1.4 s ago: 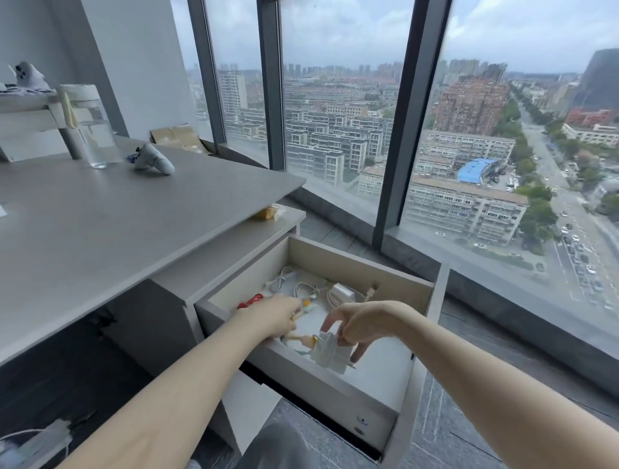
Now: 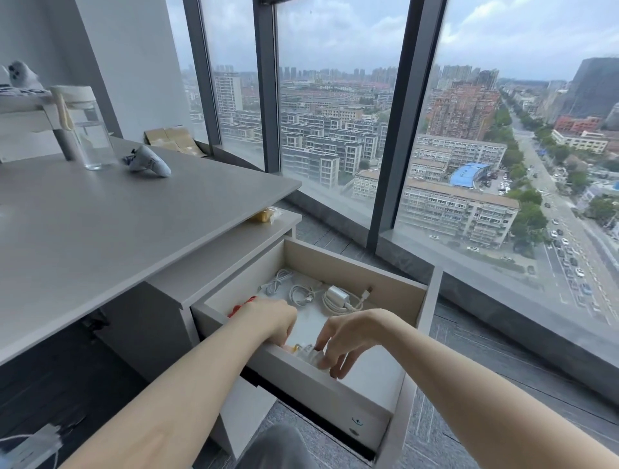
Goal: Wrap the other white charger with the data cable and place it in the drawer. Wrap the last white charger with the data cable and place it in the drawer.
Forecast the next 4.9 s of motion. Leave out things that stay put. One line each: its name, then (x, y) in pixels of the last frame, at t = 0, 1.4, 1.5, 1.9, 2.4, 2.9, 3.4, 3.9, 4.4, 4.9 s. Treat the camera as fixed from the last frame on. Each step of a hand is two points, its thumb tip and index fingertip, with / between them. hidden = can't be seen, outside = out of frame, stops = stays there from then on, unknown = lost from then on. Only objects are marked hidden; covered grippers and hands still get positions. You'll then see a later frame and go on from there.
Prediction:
white charger with orange-tipped cable: (311, 356) (308, 376) (308, 376) hidden hidden hidden hidden hidden hidden hidden
left hand: (276, 336)/(280, 338) (119, 169)/(134, 214) (23, 161)/(48, 229) outside outside outside outside outside outside outside
right hand: (328, 366)/(323, 355) (199, 184)/(191, 223) (132, 178)/(130, 233) outside outside outside outside outside outside outside

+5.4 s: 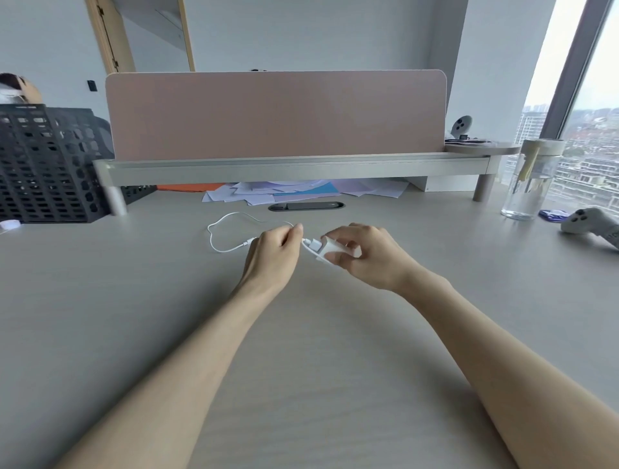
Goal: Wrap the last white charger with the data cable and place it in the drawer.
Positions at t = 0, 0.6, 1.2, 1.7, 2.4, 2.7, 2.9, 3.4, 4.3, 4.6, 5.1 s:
white charger with white cable: (335, 249) (349, 240) (343, 235) (348, 221) (324, 272) (335, 258) (340, 247) (343, 227) (319, 265) (322, 259) (330, 254)
left hand: (297, 224)/(281, 244) (321, 241)/(329, 252) (323, 249)/(330, 265) (335, 258)/(340, 275) (307, 260)/(303, 272) (302, 227)/(294, 256) (312, 225)/(305, 253) (325, 238)/(331, 264) (298, 252)/(295, 271) (300, 227)/(282, 253) (316, 240)/(314, 248)
right hand: (329, 256)/(322, 245) (345, 231)/(350, 240) (344, 226)/(344, 240) (351, 213)/(350, 223) (334, 267)/(321, 269) (337, 262)/(331, 257) (336, 251)/(341, 251) (345, 221)/(340, 234) (328, 264)/(317, 264) (331, 257)/(322, 253) (339, 251)/(325, 231)

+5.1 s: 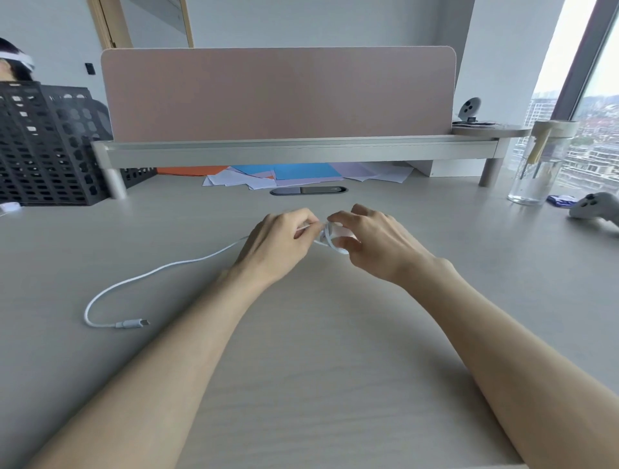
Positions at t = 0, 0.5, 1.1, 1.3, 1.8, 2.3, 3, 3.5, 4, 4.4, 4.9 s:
white charger with white cable: (332, 236) (344, 218) (333, 220) (325, 223) (337, 214) (350, 202) (342, 185) (320, 249) (328, 241) (341, 234) (341, 225)
left hand: (318, 221)/(316, 230) (315, 207)/(315, 200) (287, 201)/(290, 194) (273, 202)/(274, 195) (318, 216)/(316, 204) (327, 230)/(335, 246) (330, 227)/(338, 247) (300, 236)/(302, 253) (302, 212)/(293, 228) (310, 217)/(312, 215) (319, 233)/(324, 246)
right hand: (342, 233)/(328, 213) (355, 224)/(351, 206) (349, 226)/(334, 204) (344, 229)/(327, 209) (354, 224)/(346, 207) (357, 199)/(349, 213) (349, 189)/(337, 191) (329, 247)/(321, 252) (331, 242)/(331, 244) (338, 227)/(353, 236) (343, 218)/(347, 232)

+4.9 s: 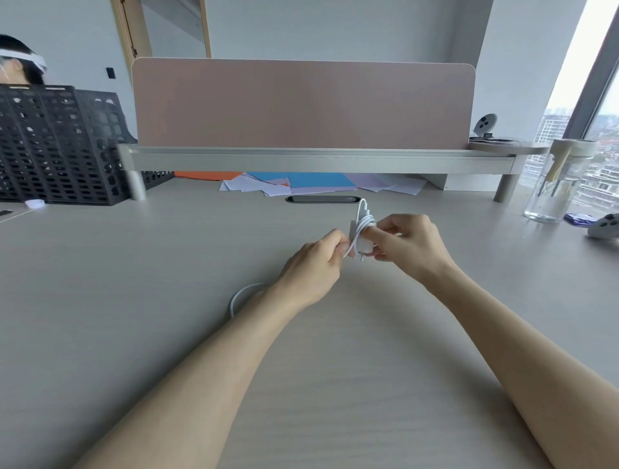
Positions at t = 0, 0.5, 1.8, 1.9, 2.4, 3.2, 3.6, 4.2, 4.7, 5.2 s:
white charger with white cable: (363, 235) (372, 236) (368, 240) (373, 233) (382, 232) (386, 231) (377, 218) (350, 254) (350, 248) (371, 229)
left hand: (340, 243)/(345, 255) (323, 210)/(333, 229) (289, 210)/(303, 223) (303, 213)/(315, 228) (325, 229)/(333, 247) (348, 242)/(352, 262) (347, 248)/(352, 265) (333, 254)/(315, 265) (328, 218)/(335, 221) (344, 237)/(350, 233)
right hand: (365, 228)/(368, 242) (371, 234)/(383, 241) (355, 248)/(374, 242) (363, 242)/(382, 237) (379, 221)/(388, 234) (388, 221)/(394, 236) (381, 213)/(379, 225) (360, 247)/(354, 257) (351, 252)/(357, 250) (372, 224)/(378, 236)

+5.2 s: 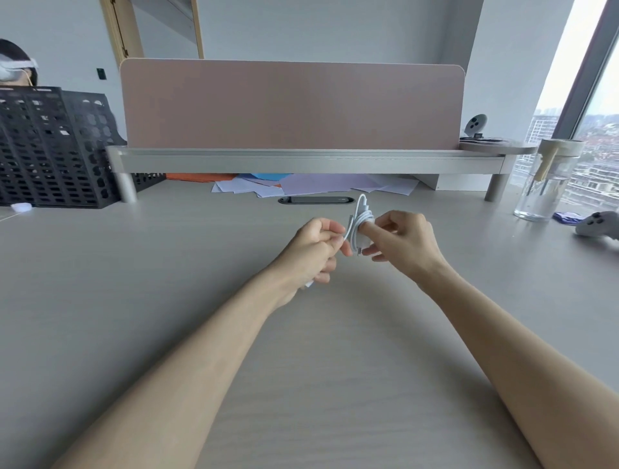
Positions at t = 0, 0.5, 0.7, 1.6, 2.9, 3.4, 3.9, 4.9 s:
white charger with white cable: (362, 230) (369, 230) (374, 235) (354, 236) (350, 238) (345, 237) (359, 237) (337, 247)
left hand: (335, 238)/(341, 233) (350, 243)/(362, 252) (345, 239)/(340, 244) (326, 220)/(333, 221) (333, 233)/(337, 231) (309, 204)/(311, 213) (306, 199)/(304, 210) (308, 228)/(315, 225)
right hand: (363, 225)/(369, 236) (369, 221)/(380, 233) (369, 222)/(386, 234) (348, 225)/(368, 236) (341, 247)/(368, 238) (338, 242)/(362, 241) (351, 226)/(373, 242) (335, 240)/(348, 247)

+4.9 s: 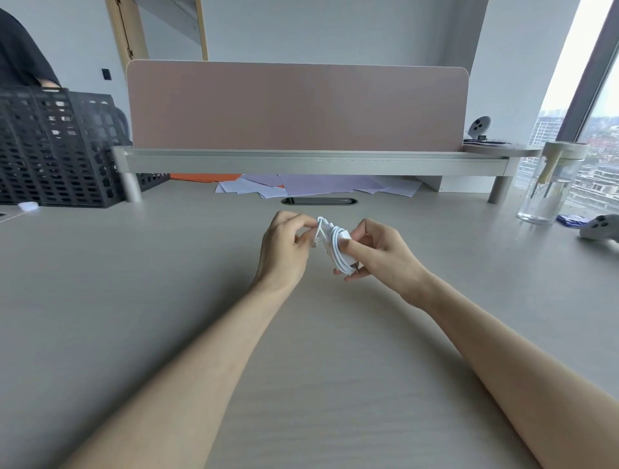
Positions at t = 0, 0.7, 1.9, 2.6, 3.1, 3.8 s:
white charger with white cable: (340, 249) (350, 260) (336, 242) outside hidden outside
left hand: (311, 229)/(318, 226) (283, 222)/(289, 208) (346, 249)/(346, 227) outside outside outside
right hand: (338, 241)/(351, 248) (343, 257)/(357, 260) (367, 224)/(355, 231) outside unknown

